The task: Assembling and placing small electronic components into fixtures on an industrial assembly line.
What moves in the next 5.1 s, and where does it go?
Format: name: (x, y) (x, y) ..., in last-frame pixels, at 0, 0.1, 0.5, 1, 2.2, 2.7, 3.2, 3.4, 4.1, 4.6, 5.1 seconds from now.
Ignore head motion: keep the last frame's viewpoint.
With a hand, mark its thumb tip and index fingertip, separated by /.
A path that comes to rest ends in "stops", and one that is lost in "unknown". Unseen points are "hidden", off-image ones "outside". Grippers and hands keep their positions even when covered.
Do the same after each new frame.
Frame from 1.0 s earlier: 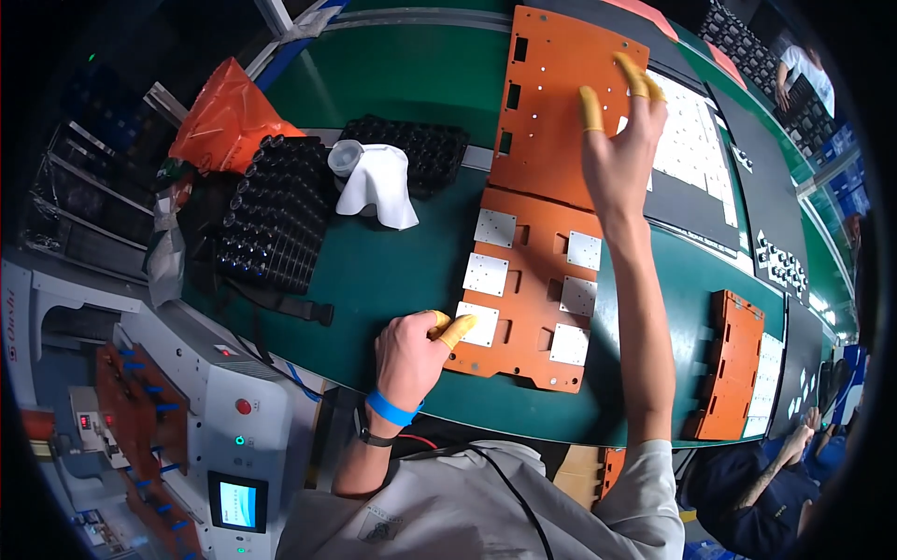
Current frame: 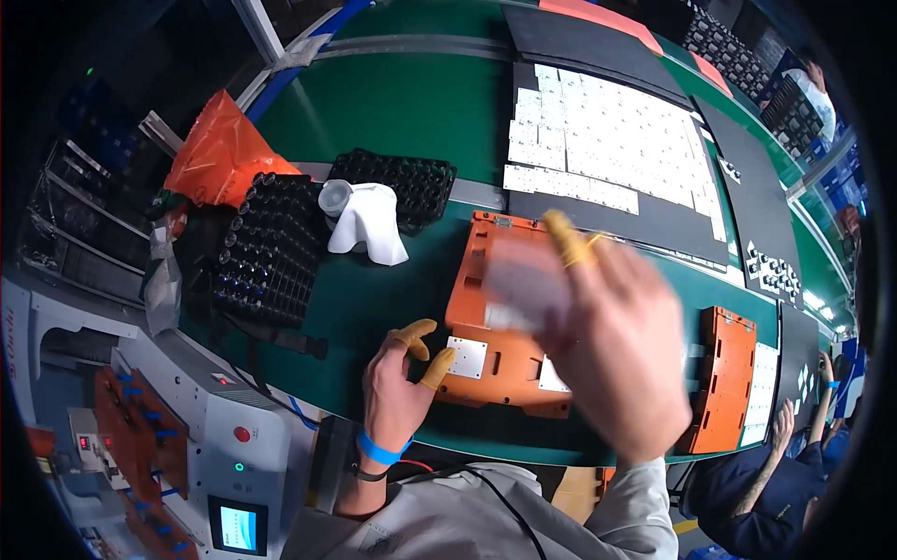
orange hinged fixture: (516, 305) (538, 301) (526, 316) (520, 322) stops
left hand: (446, 359)/(428, 328) (442, 364)/(428, 332) (427, 372)/(423, 340) (422, 375)/(419, 352) (461, 391)/(439, 338) (458, 392)/(440, 342) (450, 392)/(435, 347) (450, 394)/(435, 349) (449, 391)/(437, 344) (440, 393)/(429, 348) (443, 398)/(428, 353)
right hand: (547, 319)/(553, 225) (495, 357)/(492, 292) (451, 390)/(456, 367) (462, 393)/(458, 363) unknown

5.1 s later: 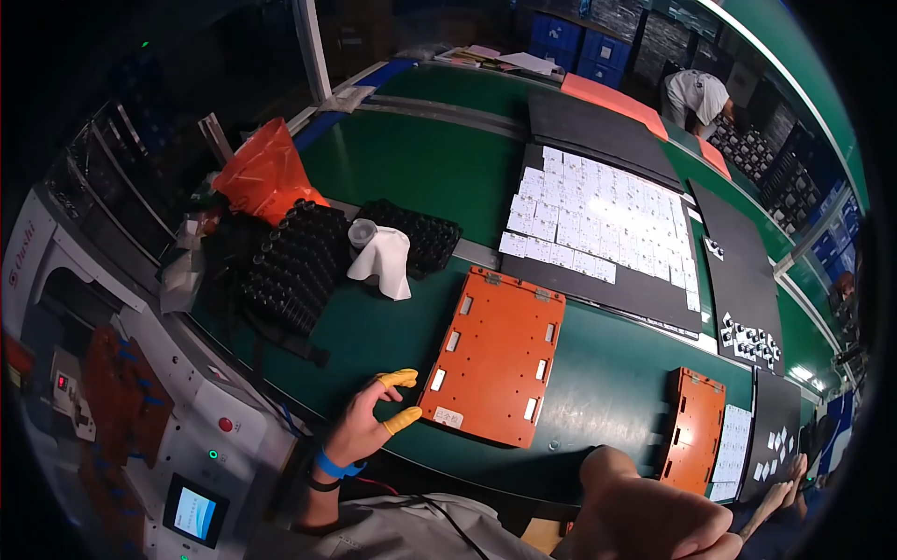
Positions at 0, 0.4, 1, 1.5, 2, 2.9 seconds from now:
left hand: (420, 415)/(413, 376) (423, 424)/(413, 378) (430, 426)/(417, 394) (431, 426)/(416, 394) (429, 426)/(413, 395) (455, 463)/(423, 431)
right hand: outside outside (522, 253)/(508, 248) (493, 265)/(484, 267) (461, 288)/(467, 271) (492, 271)/(494, 257)

